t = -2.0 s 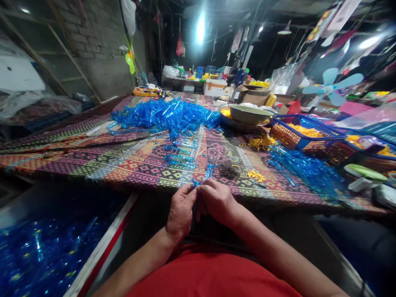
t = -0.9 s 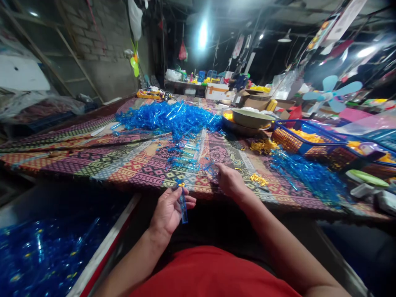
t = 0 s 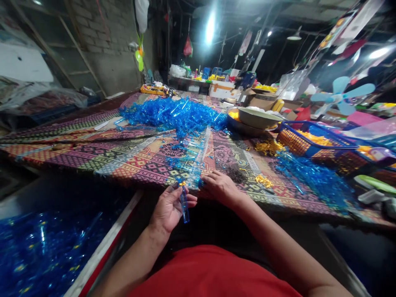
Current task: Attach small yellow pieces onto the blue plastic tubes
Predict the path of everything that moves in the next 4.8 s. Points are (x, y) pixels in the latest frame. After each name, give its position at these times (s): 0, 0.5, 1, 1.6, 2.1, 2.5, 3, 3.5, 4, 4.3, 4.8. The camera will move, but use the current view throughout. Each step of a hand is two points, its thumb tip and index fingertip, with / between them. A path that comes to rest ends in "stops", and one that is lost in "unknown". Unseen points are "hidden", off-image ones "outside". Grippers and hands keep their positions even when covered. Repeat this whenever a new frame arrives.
blue plastic tube half with yellow fitting: (184, 203) (197, 200) (206, 201) (208, 202) (209, 201) (208, 200) (208, 200) (207, 197) (207, 198) (204, 198) (201, 201)
blue plastic tube half: (202, 181) (213, 191) (222, 197) (221, 199) (218, 198) (215, 197) (213, 196) (212, 194) (211, 196) (208, 196) (210, 181)
left hand: (185, 188)/(183, 187) (200, 191)/(199, 183) (212, 193)/(211, 184) (215, 194)/(214, 183) (216, 193)/(217, 182) (211, 191)/(213, 185) (213, 191)/(218, 183) (212, 193)/(212, 182) (209, 192)/(211, 184) (206, 193)/(210, 185) (198, 191)/(205, 194)
right hand: (203, 187)/(201, 183) (211, 186)/(207, 179) (218, 190)/(214, 185) (215, 189)/(212, 185) (214, 189)/(219, 194) (212, 187)/(218, 189) (215, 184)/(220, 189) (212, 185)/(213, 184) (209, 185)/(210, 183) (208, 184)/(209, 184) (218, 185)/(218, 186)

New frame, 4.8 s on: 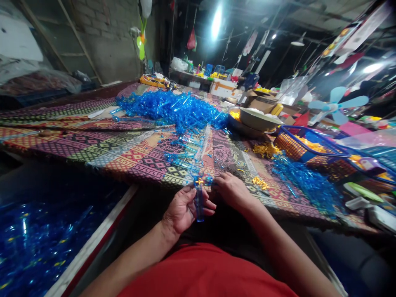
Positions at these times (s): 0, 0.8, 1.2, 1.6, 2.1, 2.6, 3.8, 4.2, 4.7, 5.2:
left hand: (197, 189)/(204, 193) (210, 191)/(214, 191) (208, 191)/(210, 196) (205, 191)/(209, 195) (205, 191)/(210, 191) (204, 192)/(208, 197) (204, 191)/(206, 198) (206, 192)/(209, 197) (207, 188)/(211, 191) unknown
right hand: (216, 184)/(216, 186) (213, 188)/(211, 192) (213, 189)/(209, 193) (213, 188)/(209, 187) (214, 188)/(209, 191) (212, 188)/(208, 185) (209, 187)/(207, 187) (211, 192)/(204, 190) (211, 191)/(205, 189) (200, 188)/(196, 188)

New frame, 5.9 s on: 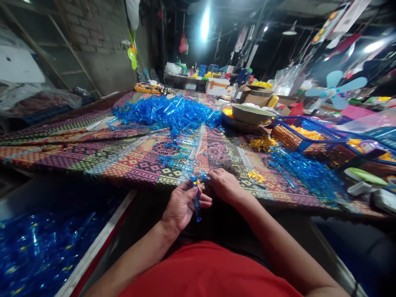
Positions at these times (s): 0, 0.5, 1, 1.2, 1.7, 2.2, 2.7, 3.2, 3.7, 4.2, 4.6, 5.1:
blue plastic tube half with yellow fitting: (197, 200) (199, 197) (201, 198) (203, 198) (203, 197) (199, 199) (204, 197) (203, 191) (203, 191) (202, 193) stops
blue plastic tube half: (205, 177) (208, 192) (208, 194) (208, 193) (207, 192) (202, 196) (206, 194) (206, 186) (207, 186) (206, 187) (208, 188) (208, 190)
left hand: (199, 189)/(199, 186) (204, 188)/(204, 181) (208, 189)/(210, 181) (208, 189)/(211, 181) (207, 191)/(211, 180) (203, 189)/(207, 180) (203, 195)/(207, 183) (203, 193)/(203, 179) (206, 192)/(207, 178) stops
right hand: (211, 181)/(209, 179) (209, 188)/(205, 183) (208, 190)/(206, 184) (208, 190)/(209, 184) (207, 190)/(212, 187) unknown

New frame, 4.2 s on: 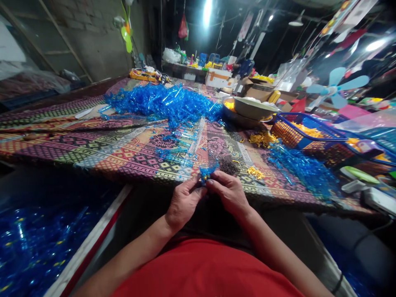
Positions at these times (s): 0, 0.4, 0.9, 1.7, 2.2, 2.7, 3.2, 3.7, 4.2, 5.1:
blue plastic tube half with yellow fitting: (203, 189) (204, 189) (204, 191) (196, 192) (213, 195) (216, 197) (210, 197) (202, 201) (198, 197) (205, 194)
blue plastic tube half: (208, 184) (209, 185) (210, 187) (224, 183) (224, 183) (224, 183) (224, 183) (224, 183) (216, 170) (218, 190)
small yellow plastic piece: hidden hidden hidden hidden (260, 176) (223, 188) (216, 190) (203, 181) (198, 175) (209, 181)
left hand: (208, 188)/(209, 174) (209, 187)/(209, 172) (209, 186)/(210, 173) (204, 175)/(202, 181) (219, 187)/(219, 195) (220, 190)/(220, 196) (216, 193)/(216, 198) (204, 186)/(207, 187) (204, 190)/(204, 182) (213, 192)/(211, 175)
right hand: (207, 182)/(208, 185) (208, 181)/(208, 185) (211, 180)/(211, 186) (244, 174)/(242, 176) (259, 181)/(259, 183) (231, 191)/(228, 193) (222, 190)/(225, 196) (236, 176)/(236, 179) (212, 175)/(211, 170) (217, 183)/(214, 178)

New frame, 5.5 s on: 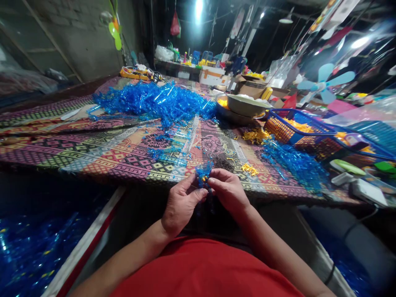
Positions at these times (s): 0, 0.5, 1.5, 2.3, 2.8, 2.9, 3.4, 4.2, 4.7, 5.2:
blue plastic tube half with yellow fitting: (200, 191) (201, 191) (201, 191) (197, 193) (199, 191) (201, 191) (187, 177) (189, 182) (190, 176) (211, 194)
blue plastic tube half: (209, 188) (207, 187) (206, 189) (199, 189) (201, 188) (203, 187) (188, 177) (191, 183) (192, 177) (225, 197)
left hand: (208, 190)/(205, 173) (209, 188)/(210, 175) (206, 189)/(209, 177) (198, 183)/(202, 173) (199, 189)/(198, 172) (198, 187)/(198, 172) (196, 175)/(195, 170) (200, 180)/(196, 175) (203, 179)/(197, 175) (206, 206)/(208, 193)
right hand: (209, 180)/(207, 175) (206, 181)/(209, 181) (208, 185)/(210, 185) (199, 184)/(202, 182) (202, 182)/(201, 184) (202, 183)/(201, 185) (190, 195)/(194, 200) (190, 209)/(190, 218) (193, 200)/(192, 214) (214, 227)/(209, 173)

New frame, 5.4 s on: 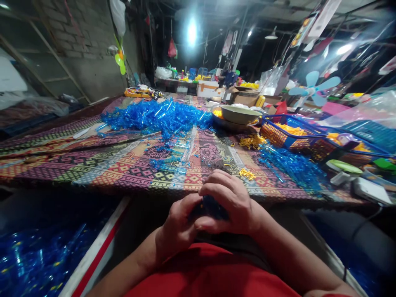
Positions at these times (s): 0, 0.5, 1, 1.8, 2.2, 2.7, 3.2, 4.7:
blue plastic tube half with yellow fitting: (207, 208) (190, 212) (202, 201) (195, 192) (203, 194) (210, 189) (205, 191) (206, 206)
blue plastic tube half: (211, 205) (193, 210) (204, 199) (196, 189) (204, 191) (211, 187) (207, 188) (210, 203)
left hand: (206, 218)/(210, 205) (196, 214)/(202, 212) (200, 212)/(205, 196) (197, 195)/(194, 183) (205, 198)/(205, 193) (208, 197)/(209, 190) (199, 200)/(202, 192) (210, 216)/(211, 205)
right hand: (195, 224)/(193, 196) (208, 203)/(198, 185) (205, 204)/(199, 193) (203, 197)/(198, 187) (209, 199)/(202, 185) (213, 194)/(208, 187) (217, 187)/(212, 177) (205, 228)/(204, 187)

